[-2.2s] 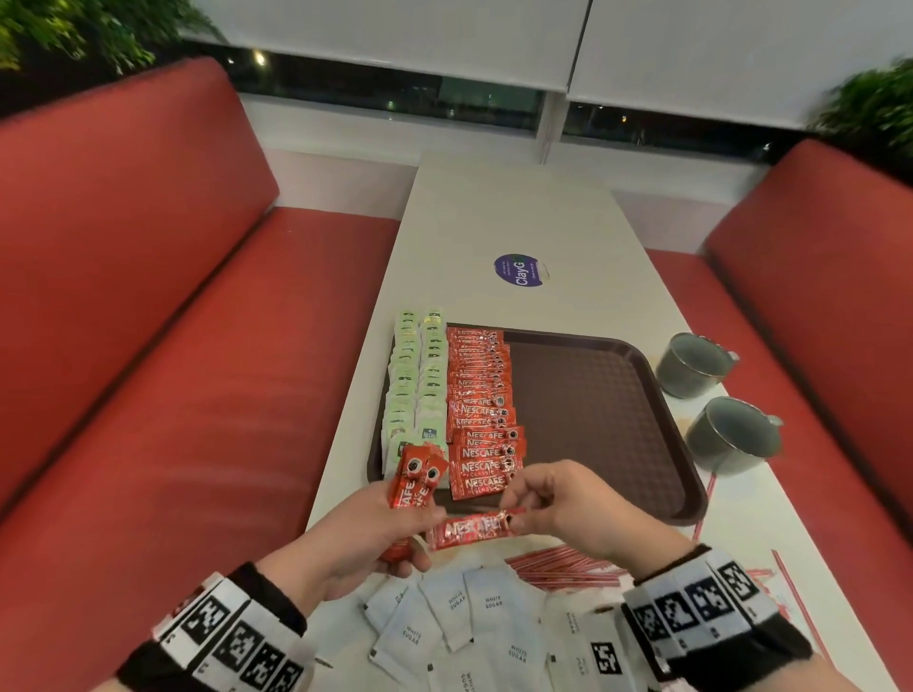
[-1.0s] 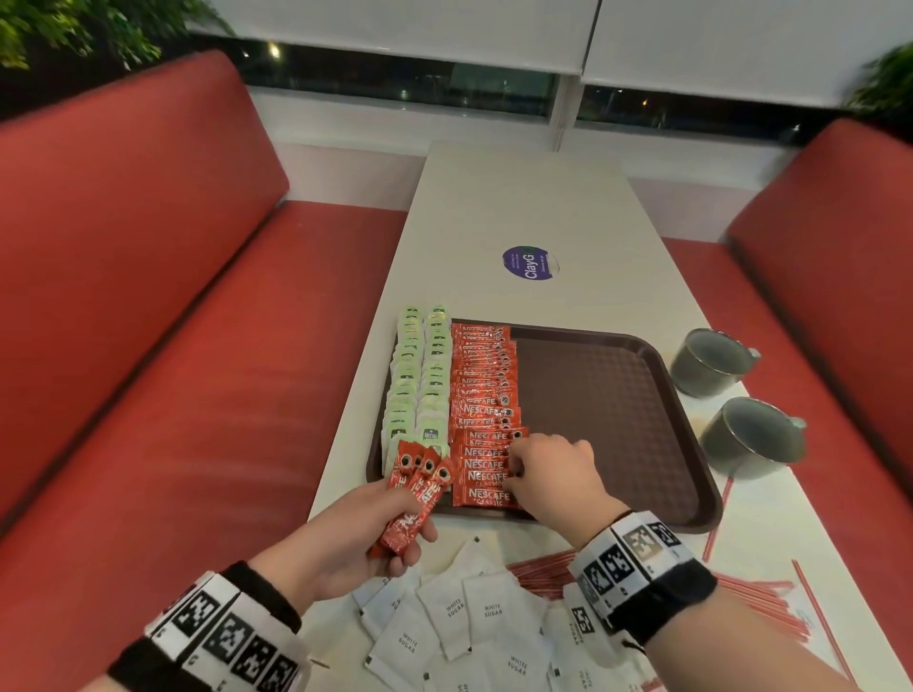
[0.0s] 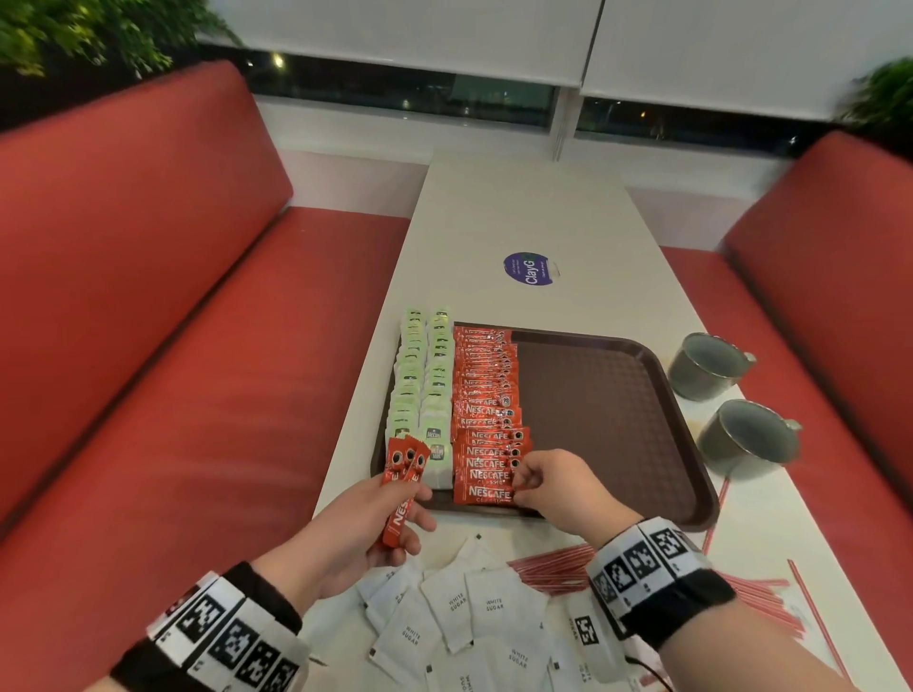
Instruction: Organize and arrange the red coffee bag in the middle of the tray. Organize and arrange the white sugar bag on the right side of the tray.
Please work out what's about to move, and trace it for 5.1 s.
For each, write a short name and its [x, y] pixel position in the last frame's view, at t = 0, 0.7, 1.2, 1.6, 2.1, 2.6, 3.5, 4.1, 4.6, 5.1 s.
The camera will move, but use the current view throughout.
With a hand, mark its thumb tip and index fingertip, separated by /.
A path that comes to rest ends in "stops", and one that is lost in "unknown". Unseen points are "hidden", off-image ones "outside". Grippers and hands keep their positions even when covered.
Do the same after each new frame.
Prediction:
bunch of red coffee sachets: [402, 478] [429, 470] [454, 464] [431, 449] [409, 451] [416, 467] [417, 432] [485, 497] stops
red coffee sachet: hidden hidden [482, 472] [483, 481] [483, 492] [481, 487] hidden hidden hidden hidden
red coffee sachet: hidden hidden hidden hidden hidden [436, 467] [481, 494] hidden hidden hidden
left hand: [419, 484]/[429, 495] [450, 471]/[452, 483] [481, 483]/[475, 485] [461, 474]/[453, 469] [411, 459]/[418, 469] [425, 475]/[430, 475] [418, 433]/[417, 439] [478, 473]/[474, 477] [481, 483]/[485, 491] [478, 488]/[479, 493]
right hand: [513, 497]/[516, 495] [506, 472]/[515, 461] [485, 473]/[477, 451] [503, 482]/[511, 481] [500, 491]/[507, 493] [505, 472]/[511, 472] [508, 490]/[510, 495] [525, 465]/[530, 468] [682, 562]/[692, 581] [717, 609]/[721, 625]

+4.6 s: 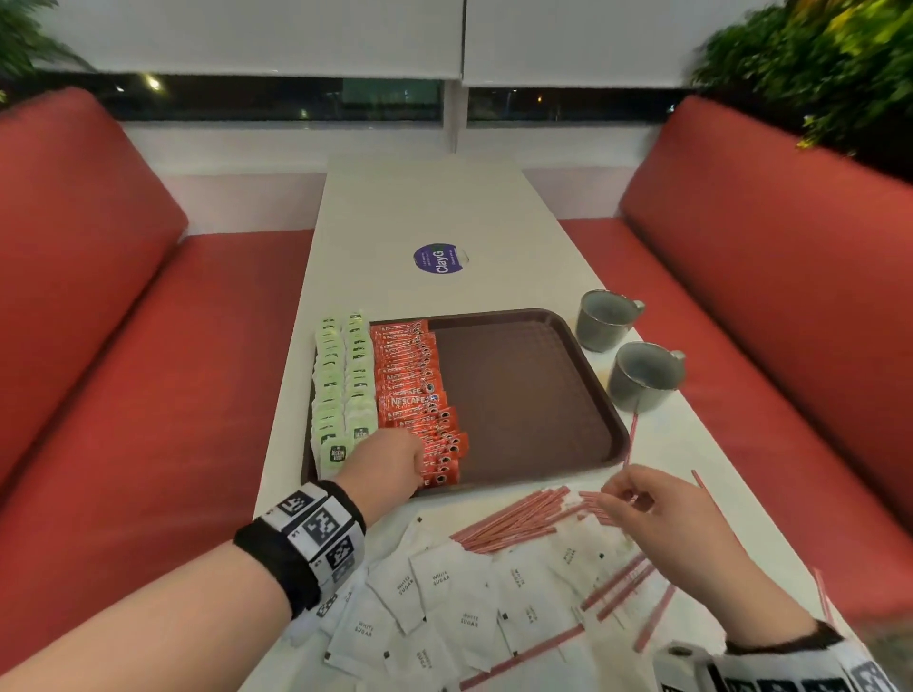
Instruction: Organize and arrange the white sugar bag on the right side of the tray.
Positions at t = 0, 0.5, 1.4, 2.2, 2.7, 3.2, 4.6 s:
bunch of red coffee sachets: [428, 479] [425, 479] [409, 482] stops
stack of white sugar packets: hidden hidden hidden hidden [477, 535] [351, 544] [365, 575]
left hand: [415, 470]/[419, 476] [412, 476]/[413, 479] [482, 618]/[450, 563] [520, 579]/[506, 543] [494, 531]/[494, 546] [353, 540]/[367, 512] [378, 572]/[394, 536]
right hand: [593, 495]/[602, 509] [626, 528]/[631, 540] [536, 616]/[510, 566] [519, 569]/[499, 559] [480, 520]/[478, 511] [465, 643]/[467, 575] [433, 584]/[422, 528]

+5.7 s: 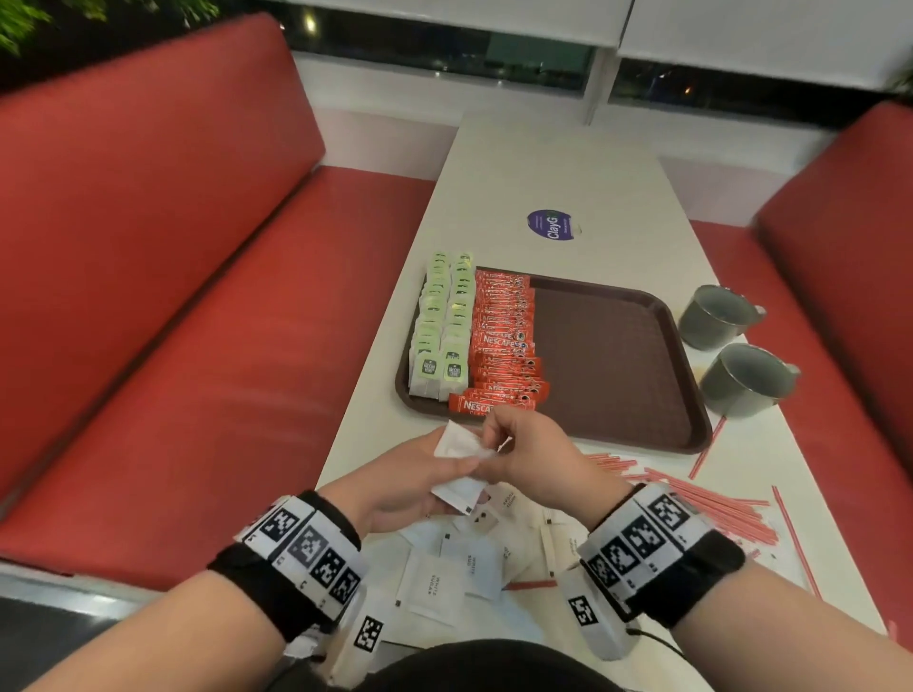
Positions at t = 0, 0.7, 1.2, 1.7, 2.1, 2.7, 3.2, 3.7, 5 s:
stack of white sugar packets: [461, 467] [408, 477] [428, 478] [430, 469] [412, 483] [385, 483] [451, 435] [460, 383] [484, 336]
white sugar packet: [432, 585] [432, 585] [432, 585] [432, 585] [432, 585] [425, 583] [487, 454] hidden hidden
left hand: [485, 463]/[495, 439] [430, 466]/[436, 452] [450, 470]/[456, 460] [460, 470]/[458, 451] [431, 475]/[441, 454] [414, 493]/[415, 463] [481, 453]/[482, 417] [468, 381]/[459, 357] [490, 322]/[497, 314]
right hand: [472, 471]/[488, 451] [475, 569]/[484, 534] [474, 563]/[484, 526] [501, 472]/[484, 482] [447, 489]/[445, 476] [436, 584]/[431, 556] [485, 450]/[486, 421] [555, 351]/[561, 353] [556, 299]/[553, 296]

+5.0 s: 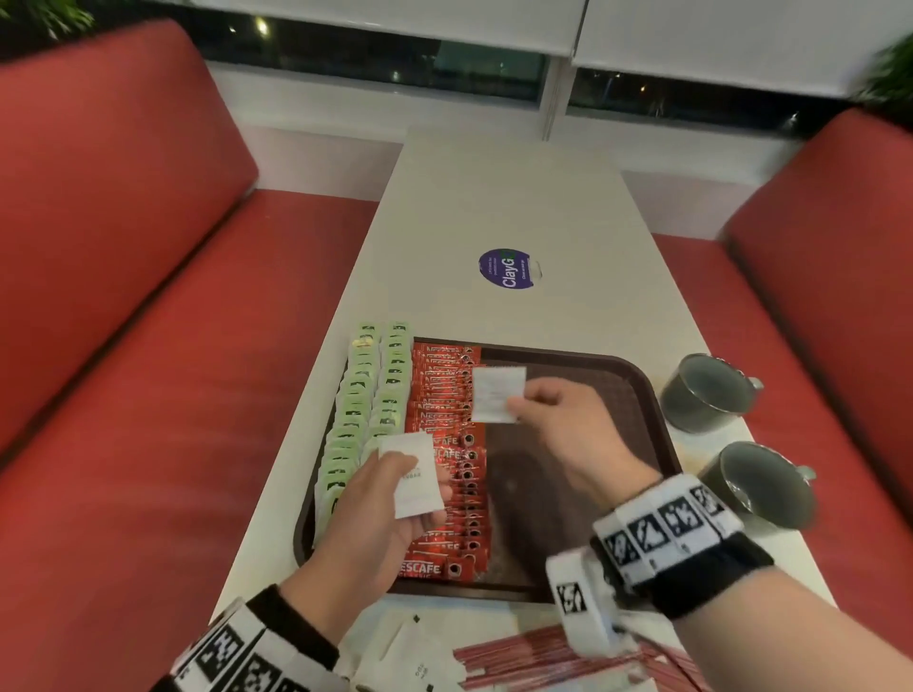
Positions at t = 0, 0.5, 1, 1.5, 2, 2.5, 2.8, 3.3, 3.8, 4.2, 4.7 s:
stack of white sugar packets: [409, 474] [400, 486] [410, 484] [421, 455] [414, 475] [413, 480] [416, 471] [419, 466] [410, 476] [417, 469] [409, 472]
white sugar packet: [498, 394] [499, 350] [495, 349] [493, 330] stops
white sugar packet: hidden hidden hidden hidden [519, 353] [496, 359] [492, 346] [492, 346] [492, 346] hidden hidden
white sugar packet: hidden hidden hidden hidden hidden hidden hidden [496, 379] [502, 363] [497, 356] [497, 356]
left hand: [417, 454]/[427, 438] [405, 471]/[407, 448] [417, 468]/[416, 441] [432, 440]/[427, 413] [414, 451]/[428, 438] [422, 459]/[418, 435] [420, 460]/[422, 432] [424, 440]/[438, 433] [413, 458]/[415, 440] [421, 450]/[422, 432] [407, 444]/[427, 436]
right hand: [508, 403]/[503, 403] [509, 355]/[508, 361] [519, 349]/[520, 339] [441, 445]/[447, 444] [533, 360]/[536, 360] [509, 360]/[514, 357] [487, 370]/[486, 374] [505, 387]/[514, 389] [512, 368]/[517, 364] [503, 350]/[504, 356] [499, 399]/[502, 403]

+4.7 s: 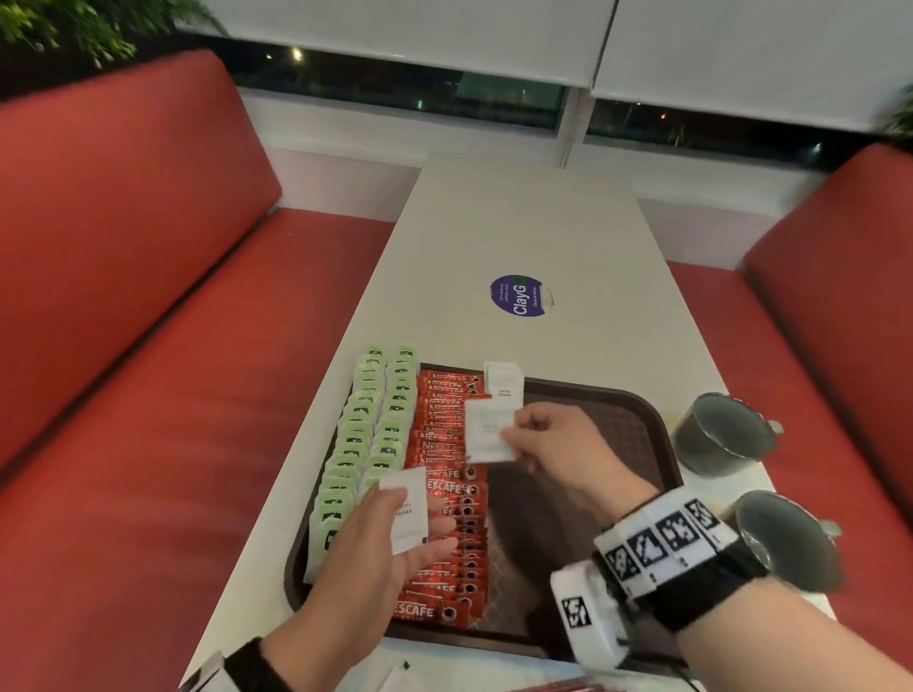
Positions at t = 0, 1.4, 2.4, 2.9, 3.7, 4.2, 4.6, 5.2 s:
stack of white sugar packets: [405, 509] [474, 456] [507, 406] stops
white sugar packet: [491, 429] [510, 404] hidden hidden hidden hidden hidden hidden
left hand: [403, 481]/[424, 472] [444, 506]/[436, 470] [369, 575]/[372, 556] outside/[246, 664] outside outside outside outside/[292, 687]
right hand: [502, 435]/[505, 440] [495, 449]/[507, 457] [526, 401]/[522, 395] [592, 513]/[591, 522] outside outside outside outside

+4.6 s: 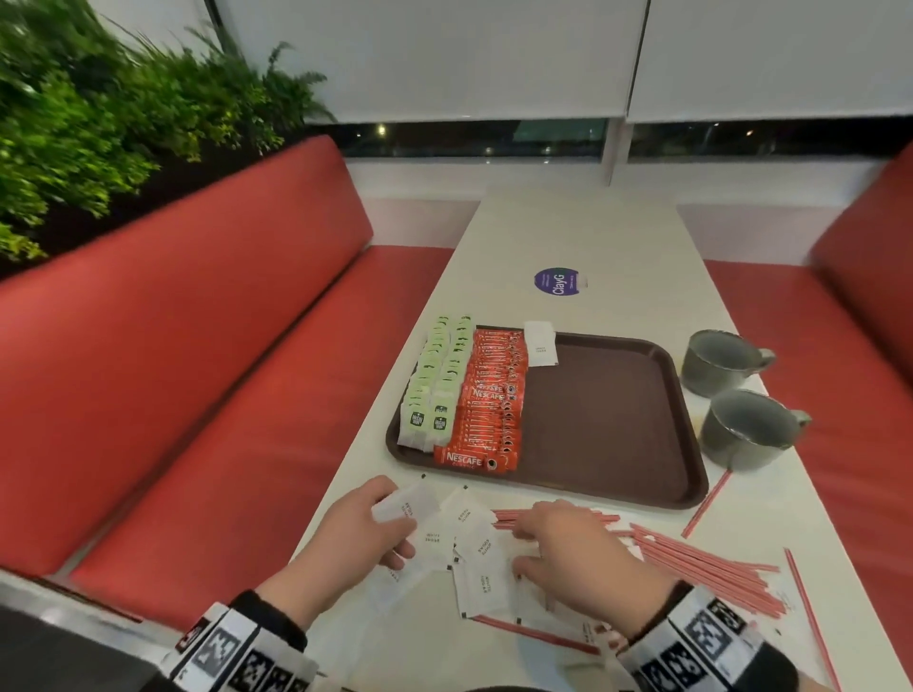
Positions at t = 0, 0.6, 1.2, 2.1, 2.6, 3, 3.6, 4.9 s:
bunch of white sugar packets: [405, 508] [373, 472] [387, 488] [426, 518] [372, 518] [386, 503] [352, 478] [338, 492]
white sugar packet: [484, 584] [484, 584] [484, 584] [484, 584] [469, 601] [464, 547] hidden hidden
white sugar packet: [484, 546] [478, 544] [483, 526] hidden hidden hidden hidden hidden
left hand: [408, 523]/[409, 515] [379, 462]/[394, 461] [410, 475]/[416, 477] [458, 519]/[471, 522] [400, 491]/[411, 508] [421, 493]/[426, 503] [369, 468]/[391, 470] [362, 483]/[371, 475]
right hand: [508, 553]/[504, 521] [497, 535]/[496, 527] [500, 522]/[504, 527] [428, 469]/[417, 461] [474, 598]/[475, 554] [479, 529]/[473, 528] [437, 523]/[435, 506] [408, 492]/[406, 473]

